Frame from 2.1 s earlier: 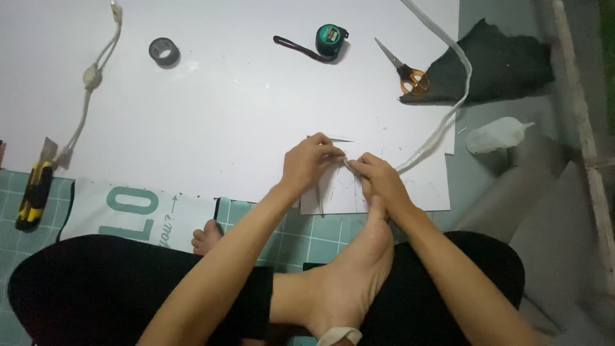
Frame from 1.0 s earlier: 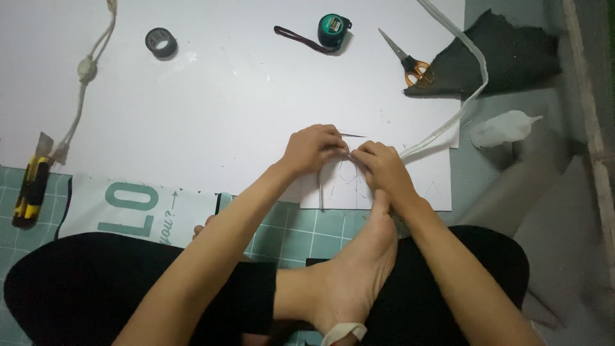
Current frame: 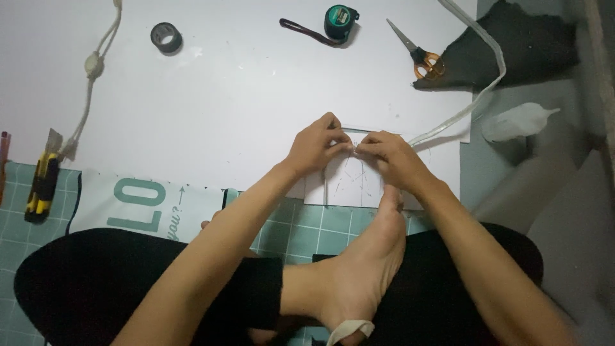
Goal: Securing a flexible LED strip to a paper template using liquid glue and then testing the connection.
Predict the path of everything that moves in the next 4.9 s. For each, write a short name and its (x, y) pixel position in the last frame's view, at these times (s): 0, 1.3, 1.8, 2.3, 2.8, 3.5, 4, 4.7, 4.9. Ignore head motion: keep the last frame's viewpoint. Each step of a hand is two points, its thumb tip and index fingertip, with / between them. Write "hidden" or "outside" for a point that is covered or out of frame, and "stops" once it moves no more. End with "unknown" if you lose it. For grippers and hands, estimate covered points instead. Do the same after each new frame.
white flexible LED strip: (437, 130) (439, 126) (433, 115) (412, 94) (397, 98) stops
left hand: (352, 148)/(345, 145) (347, 150)/(348, 136) (348, 151)/(349, 134) (347, 154)/(349, 133) (342, 151)/(346, 137) (339, 149)/(339, 130) (340, 151)/(339, 133) (338, 149)/(338, 128) (342, 150)/(340, 127)
right hand: (367, 154)/(354, 156) (367, 153)/(365, 150) (374, 146)/(362, 147) (366, 134)/(369, 131) (367, 139)/(360, 140) (359, 139)/(361, 135) (359, 133)/(358, 131) (350, 144)/(349, 135) (344, 150)/(347, 148)

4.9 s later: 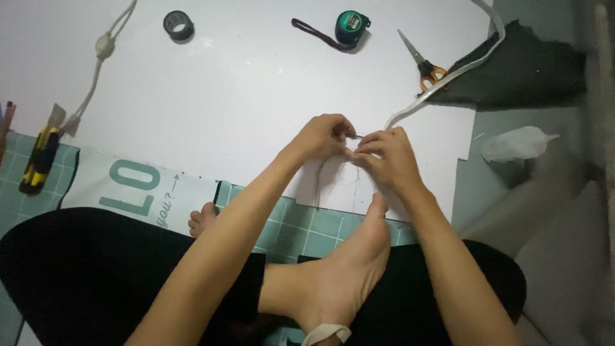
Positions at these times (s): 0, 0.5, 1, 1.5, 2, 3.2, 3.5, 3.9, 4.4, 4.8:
white flexible LED strip: (411, 107) (415, 105) (416, 106) (415, 107) (419, 107) (424, 105) (429, 111) (430, 113) stops
translucent white glue bottle: (516, 144) (516, 144) (516, 144) (516, 144) (516, 144) (516, 144) (516, 144) (516, 144) (531, 145) (505, 143)
left hand: (350, 157)/(350, 134) (168, 56)/(177, 54) (173, 88)/(180, 83) (251, 137)/(255, 130) (347, 155)/(347, 149) (359, 158)/(354, 155) (359, 158)/(356, 155) (360, 153)/(357, 150) (364, 155)/(361, 151) (361, 155)/(378, 155)
right hand: (352, 157)/(355, 156) (352, 157)/(355, 158) (355, 159)/(357, 159) (356, 156)/(357, 155) (357, 159)/(358, 158) (372, 152)/(371, 149) (390, 144)/(383, 142) (483, 173)/(491, 174) (491, 149)/(543, 144) (480, 138)/(514, 138)

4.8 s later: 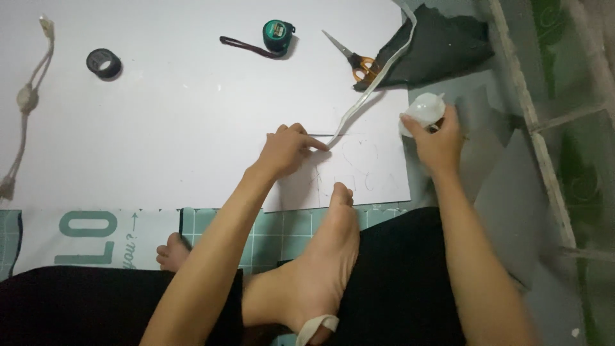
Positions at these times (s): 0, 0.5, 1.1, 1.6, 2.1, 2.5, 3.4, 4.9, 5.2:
white flexible LED strip: (359, 102) (355, 104) (353, 107) (359, 110) (363, 107) (362, 107) (363, 108) (389, 130) (387, 133)
translucent white glue bottle: (424, 112) (356, 155) (345, 164) (342, 165) (342, 166) (341, 165) (438, 118) stops
left hand: (307, 154)/(322, 150) (305, 157)/(323, 148) (301, 159)/(324, 150) (302, 158)/(325, 142) (308, 161)/(325, 136) (305, 158)/(323, 134) (305, 163)/(321, 138) (311, 156)/(309, 149) (312, 158)/(309, 151)
right hand: (404, 114)/(432, 106) (355, 175)/(356, 136) (353, 185)/(350, 148) (353, 182)/(347, 149) (351, 180)/(344, 151) (349, 180)/(342, 150) (429, 125)/(463, 104) (327, 175)/(324, 168) (322, 178)/(320, 174)

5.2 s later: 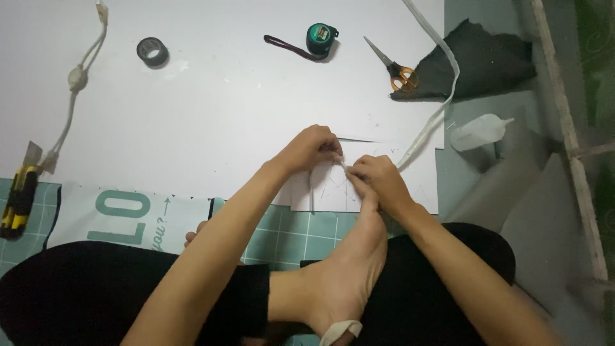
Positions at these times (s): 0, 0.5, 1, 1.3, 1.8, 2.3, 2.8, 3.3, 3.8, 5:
left hand: (338, 160)/(336, 152) (338, 163)/(333, 161) (342, 162)/(337, 163) (340, 172)/(341, 156) (339, 169)/(342, 152) (340, 170)/(340, 152) (346, 177)/(343, 152) (345, 178)/(338, 149) (329, 177)/(333, 151) (334, 176)/(338, 148)
right hand: (347, 180)/(346, 176) (345, 178)/(345, 175) (346, 176)/(345, 171) (351, 175)/(349, 169) (352, 168)/(352, 165) (348, 178)/(353, 171) (353, 157)/(348, 160) (343, 167)/(345, 151) (347, 170)/(346, 150) (357, 165)/(352, 151)

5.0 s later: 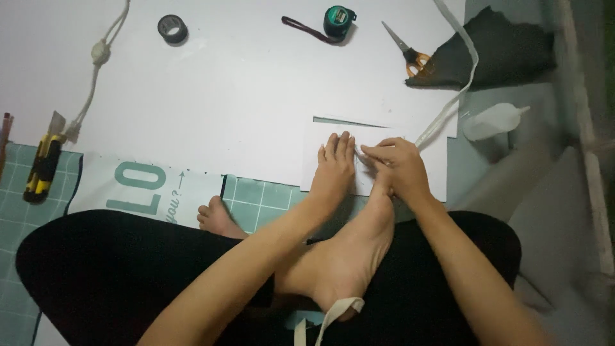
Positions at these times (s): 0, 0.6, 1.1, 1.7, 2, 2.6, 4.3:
left hand: (346, 165)/(352, 137) (336, 147)/(341, 140) (329, 153)/(330, 146) (321, 157)/(324, 149) (326, 157)/(327, 148) (339, 147)/(345, 143) (329, 147)/(333, 135)
right hand: (370, 154)/(366, 140) (361, 164)/(353, 157) (353, 159)/(350, 154) (353, 155)/(353, 154) (353, 156)/(352, 154) (364, 158)/(360, 152) (362, 149)/(366, 148)

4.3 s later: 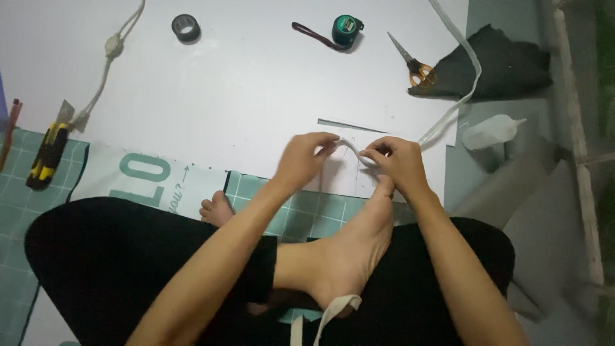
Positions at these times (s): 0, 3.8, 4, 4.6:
white flexible LED strip: (437, 127) (430, 154) stops

